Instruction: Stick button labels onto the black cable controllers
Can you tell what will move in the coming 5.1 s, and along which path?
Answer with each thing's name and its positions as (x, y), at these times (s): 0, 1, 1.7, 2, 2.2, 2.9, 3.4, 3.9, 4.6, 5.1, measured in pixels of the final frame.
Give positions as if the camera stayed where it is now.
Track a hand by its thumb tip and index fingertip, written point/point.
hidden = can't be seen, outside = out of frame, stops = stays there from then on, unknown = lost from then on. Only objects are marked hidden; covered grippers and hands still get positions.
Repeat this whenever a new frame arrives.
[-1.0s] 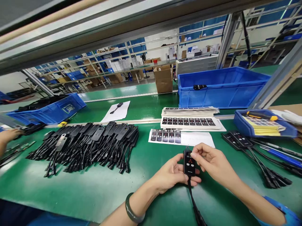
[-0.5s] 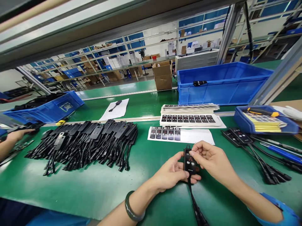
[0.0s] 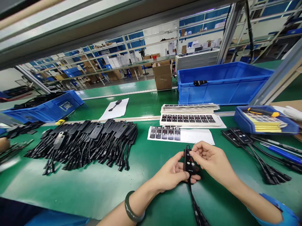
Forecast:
black button label: (191, 163) (191, 162) (190, 162) (191, 162) (191, 163) (186, 159) (186, 160) (190, 162) stops
left hand: (198, 174)/(193, 156) (198, 172)/(193, 156) (197, 171)/(192, 156) (190, 161)/(194, 157) (186, 155)/(195, 159) (182, 153)/(188, 154) (190, 165)/(191, 150) (199, 177)/(194, 152) stops
right hand: (190, 152)/(193, 154) (189, 154)/(192, 154) (189, 152)/(192, 142) (191, 149)/(188, 144) (189, 148)/(186, 148) (183, 176)/(184, 139) (187, 157)/(182, 142) (189, 156)/(182, 146) stops

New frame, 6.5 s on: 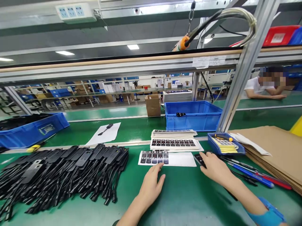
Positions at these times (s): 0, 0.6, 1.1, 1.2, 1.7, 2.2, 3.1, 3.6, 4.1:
black cable controller: hidden hidden hidden (117, 155) (137, 158) (173, 177) (178, 179) stops
black button label: (166, 158) (165, 158) (172, 163) (174, 167) (179, 169) (180, 172) (177, 175) stops
left hand: (164, 173)/(164, 164) (154, 174)/(157, 165) (136, 164)/(137, 155) (121, 160)/(119, 153) (142, 159)/(140, 157) (178, 188)/(173, 173) (183, 190)/(178, 177) (183, 187)/(179, 178) (183, 186)/(180, 178)
right hand: (204, 164)/(201, 154) (169, 153)/(168, 153) (180, 159)/(181, 158) (181, 163)/(183, 162) (183, 162)/(183, 162) (180, 164)/(181, 166) (178, 168)/(179, 172) (177, 169)/(180, 173) (178, 171)/(181, 173)

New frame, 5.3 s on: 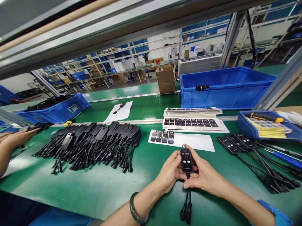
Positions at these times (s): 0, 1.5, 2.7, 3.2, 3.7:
left hand: (181, 154)/(187, 157) (186, 161)/(185, 160) (187, 163)/(183, 161) (188, 167)/(183, 160) (186, 163)/(185, 158)
right hand: (184, 180)/(184, 145) (187, 163)/(181, 148) unknown

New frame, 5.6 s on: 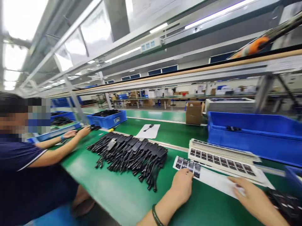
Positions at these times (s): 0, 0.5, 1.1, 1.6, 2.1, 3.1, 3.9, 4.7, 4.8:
black cable controller: hidden (163, 152) (162, 153) (199, 175) (217, 194) (223, 201) (223, 202) (215, 194) (216, 195)
black button label: (197, 170) (197, 172) (216, 188) (229, 190) (227, 198) (226, 203) (225, 204) (215, 194) (216, 195)
left hand: (190, 180)/(196, 178) (183, 179)/(188, 178) (162, 158)/(158, 151) (202, 172)/(200, 177) (227, 208)/(219, 193) (235, 210)/(223, 199) (233, 211)/(222, 200) (212, 186)/(213, 191) (215, 188)/(214, 191)
right hand: (228, 183)/(224, 179) (202, 166)/(202, 169) (227, 190)/(227, 189) (241, 186)/(239, 189) (230, 186)/(230, 190) (226, 189)/(228, 195) (225, 190)/(226, 192) (216, 198)/(212, 178) (220, 194)/(212, 179)

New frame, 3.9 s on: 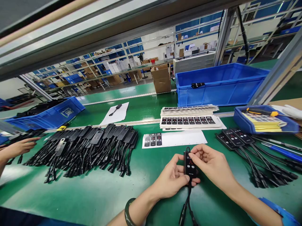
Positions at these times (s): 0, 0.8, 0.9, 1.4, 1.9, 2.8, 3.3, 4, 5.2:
black cable controller: (189, 164) (182, 159) (183, 159) (185, 164) (185, 165) (185, 164) (184, 165) (211, 135) (227, 141)
black button label: (191, 165) (182, 159) (183, 159) (185, 164) (185, 165) (185, 164) (184, 165) (211, 135) (227, 141)
black button label: (159, 139) (159, 139) (159, 139) (159, 139) (159, 139) (159, 139) (159, 139) (159, 139) (150, 141)
left hand: (197, 175)/(188, 163) (178, 155)/(180, 158) (181, 156)/(181, 158) (187, 161)/(183, 162) (187, 161)/(184, 162) (186, 162)/(183, 162) (186, 161)/(184, 161) (181, 163)/(183, 157) (185, 169)/(179, 147)
right hand: (190, 154)/(192, 153) (183, 164)/(179, 145) (186, 159)/(179, 145) (185, 158)/(177, 158) (185, 159)/(178, 160) (185, 159)/(177, 158) (184, 164)/(175, 154) (216, 143)/(214, 137) (155, 138)/(156, 139)

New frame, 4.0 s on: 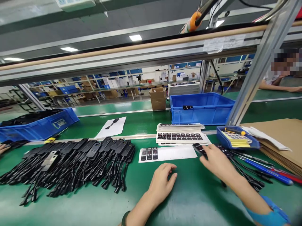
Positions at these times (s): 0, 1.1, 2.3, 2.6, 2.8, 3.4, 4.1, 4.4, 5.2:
black cable controller: (201, 150) (213, 155) stops
black cable controller: hidden hidden (171, 165) (175, 167) (177, 168) (179, 169) (180, 169) (180, 170) (175, 170)
black button label: (201, 150) (213, 155) stops
black button label: (155, 153) (148, 153) (184, 159) (182, 163) (180, 168) (181, 170) (181, 170) (181, 170) (175, 169)
left hand: (176, 173)/(178, 168) (180, 180)/(173, 159) (175, 166)/(174, 162) (183, 176)/(177, 162) (184, 178)/(180, 165) (185, 175)/(181, 167) (186, 176)/(182, 168) (185, 176)/(180, 169) (177, 165)/(176, 165)
right hand: (203, 155)/(202, 151) (155, 150)/(155, 151) (188, 154)/(189, 156) (184, 156)/(187, 158) (180, 160)/(182, 162) (179, 162)/(182, 163) (179, 162)/(183, 164) (180, 162)/(185, 157) (176, 168)/(172, 158)

